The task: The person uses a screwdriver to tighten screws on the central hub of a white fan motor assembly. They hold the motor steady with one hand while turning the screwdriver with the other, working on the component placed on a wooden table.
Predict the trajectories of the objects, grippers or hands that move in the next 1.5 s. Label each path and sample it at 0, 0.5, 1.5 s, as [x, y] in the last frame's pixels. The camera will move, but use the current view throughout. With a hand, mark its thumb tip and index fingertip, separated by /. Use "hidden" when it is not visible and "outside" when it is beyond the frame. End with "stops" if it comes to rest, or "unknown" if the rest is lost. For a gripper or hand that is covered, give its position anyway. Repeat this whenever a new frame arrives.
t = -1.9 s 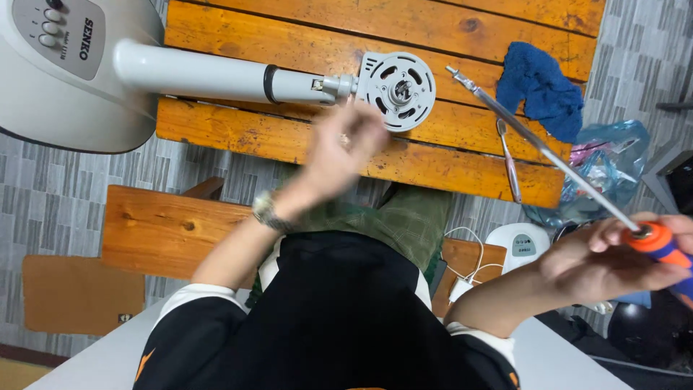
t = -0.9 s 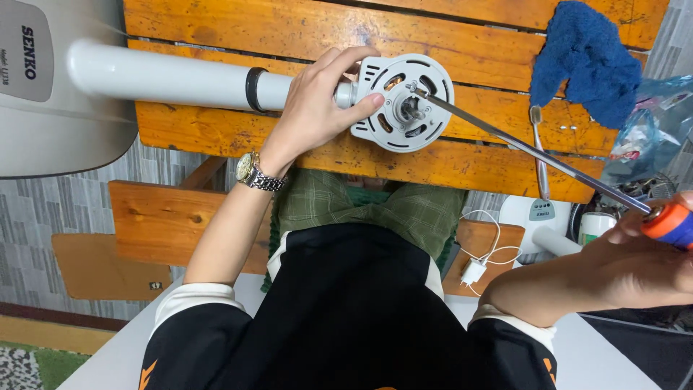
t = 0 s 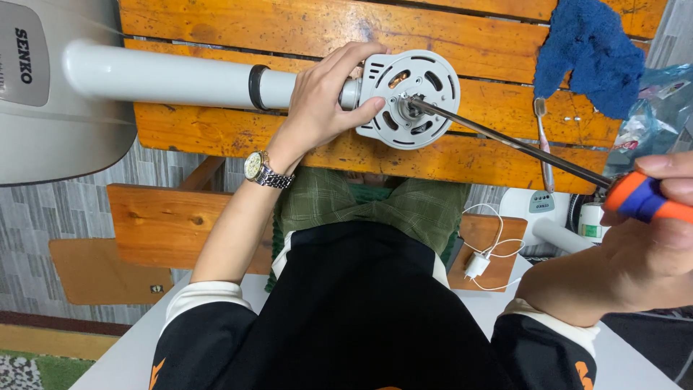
orange and blue long screwdriver: [585, 174] [564, 151] [544, 139]
right hand: [686, 221]/[669, 185] [612, 180]/[617, 149] [566, 149]/[578, 123]

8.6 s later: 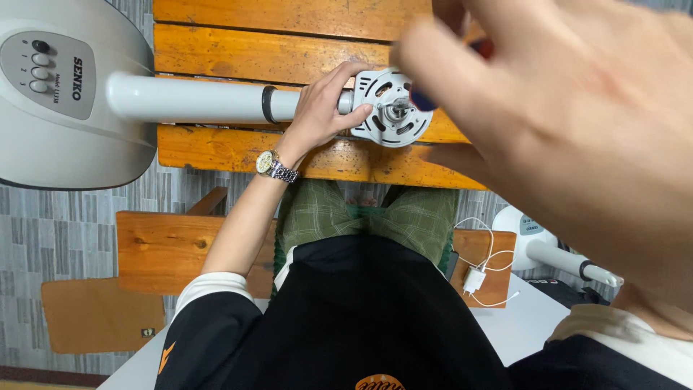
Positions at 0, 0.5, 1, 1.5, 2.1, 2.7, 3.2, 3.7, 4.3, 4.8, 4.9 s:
orange and blue long screwdriver: hidden hidden [449, 119] [452, 88] [450, 61] [433, 90] [443, 76] [428, 85] [448, 98] [443, 119] [448, 116]
left hand: [370, 106]/[370, 71] [371, 106]/[368, 71] [369, 106]/[368, 69] [367, 106]/[364, 69] [366, 107]/[362, 70] [366, 106]/[364, 70] [366, 106]/[360, 68] [365, 107]/[354, 68] [364, 108]/[357, 76] [361, 111]/[359, 70] [362, 108]/[362, 71]

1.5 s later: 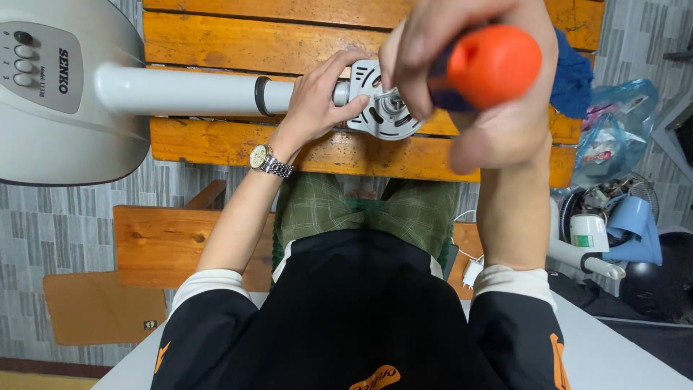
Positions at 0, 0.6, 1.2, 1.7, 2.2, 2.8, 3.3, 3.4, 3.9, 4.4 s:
orange and blue long screwdriver: [460, 78] [459, 49] [439, 81] [451, 65] [435, 75] [456, 89] [450, 112] [456, 109] [450, 99] [488, 58]
right hand: [460, 158]/[413, 55] [550, 96]/[422, 6] [500, 96]/[403, 59] [471, 117]/[424, 34] [447, 125]/[401, 51] [430, 157]/[469, 43] [436, 178]/[447, 76] [429, 184]/[450, 60] [446, 156]/[411, 101] [478, 96]/[489, 14]

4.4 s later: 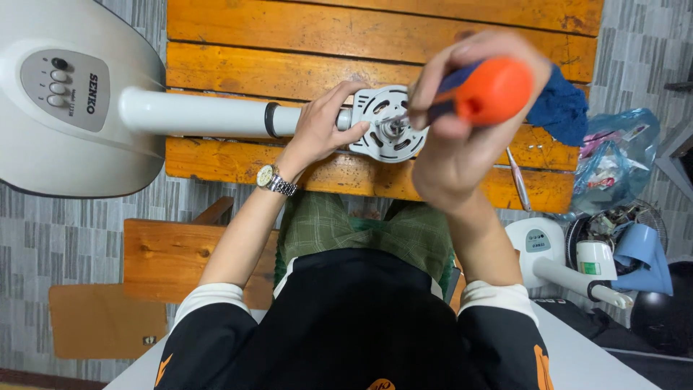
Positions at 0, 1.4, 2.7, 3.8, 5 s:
orange and blue long screwdriver: [460, 99] [463, 127] [426, 118] [428, 121] [529, 147]
right hand: [449, 132]/[463, 61] [421, 191]/[425, 159] [368, 171]/[401, 150] [380, 178]/[408, 156] [655, 178]/[646, 203]

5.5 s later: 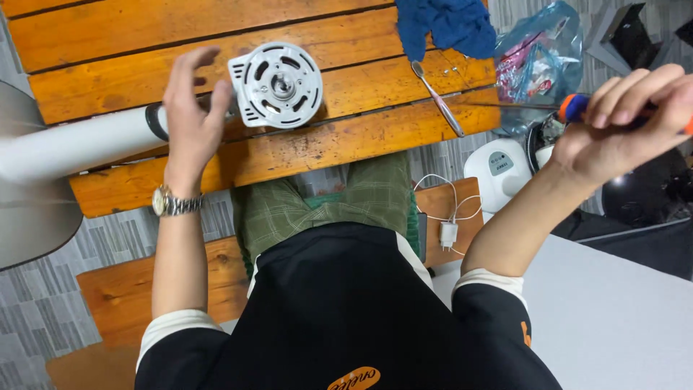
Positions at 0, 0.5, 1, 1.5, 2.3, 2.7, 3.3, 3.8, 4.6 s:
orange and blue long screwdriver: [571, 107] [553, 85] [584, 166] [593, 173] [498, 162] [504, 183] [499, 188] [494, 172] [503, 161]
small silver screw: [452, 69] [452, 69] hidden hidden [305, 155] [309, 175] [307, 185] [312, 190] [322, 191]
left hand: [223, 80]/[216, 53] [341, 186]/[338, 178] [432, 68]/[438, 63] [456, 97]/[460, 101] [316, 165]/[317, 158] [323, 180]/[318, 176] [319, 187]/[319, 182] [318, 189]/[321, 185] [330, 195]/[328, 189]
right hand: [683, 83]/[646, 108] [646, 65]/[608, 91] [684, 180]/[661, 186] [676, 208]/[656, 212] [598, 177]/[591, 193] [601, 200]/[600, 217] [594, 207]/[595, 223] [616, 164]/[598, 183] [635, 146]/[606, 151]

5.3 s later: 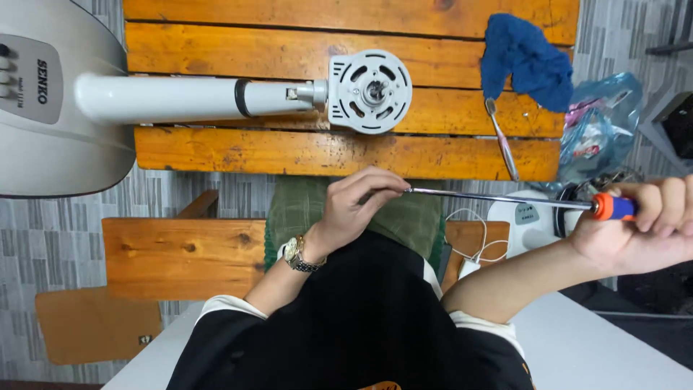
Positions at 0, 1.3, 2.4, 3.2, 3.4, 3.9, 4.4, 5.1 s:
orange and blue long screwdriver: [574, 205] [565, 102] [513, 59] [514, 52] [509, 51] [486, 38] [466, 23] [463, 11]
small silver screw: [408, 190] [409, 99] [397, 73] [396, 64] [396, 61] [398, 49] [392, 41] [394, 35]
left hand: [398, 191]/[404, 187] [359, 135]/[358, 77] [387, 107]/[367, 70] [398, 107]/[377, 76] [412, 114]/[376, 73] [373, 98]/[377, 70] [373, 99]/[377, 69] [368, 96]/[377, 69]
right hand: outside/[687, 232] [667, 105]/[663, 150] [644, 23]/[609, 69] [629, 14]/[596, 60] [623, 6]/[589, 52] outside/[579, 36] outside/[551, 7] outside/[543, 23]

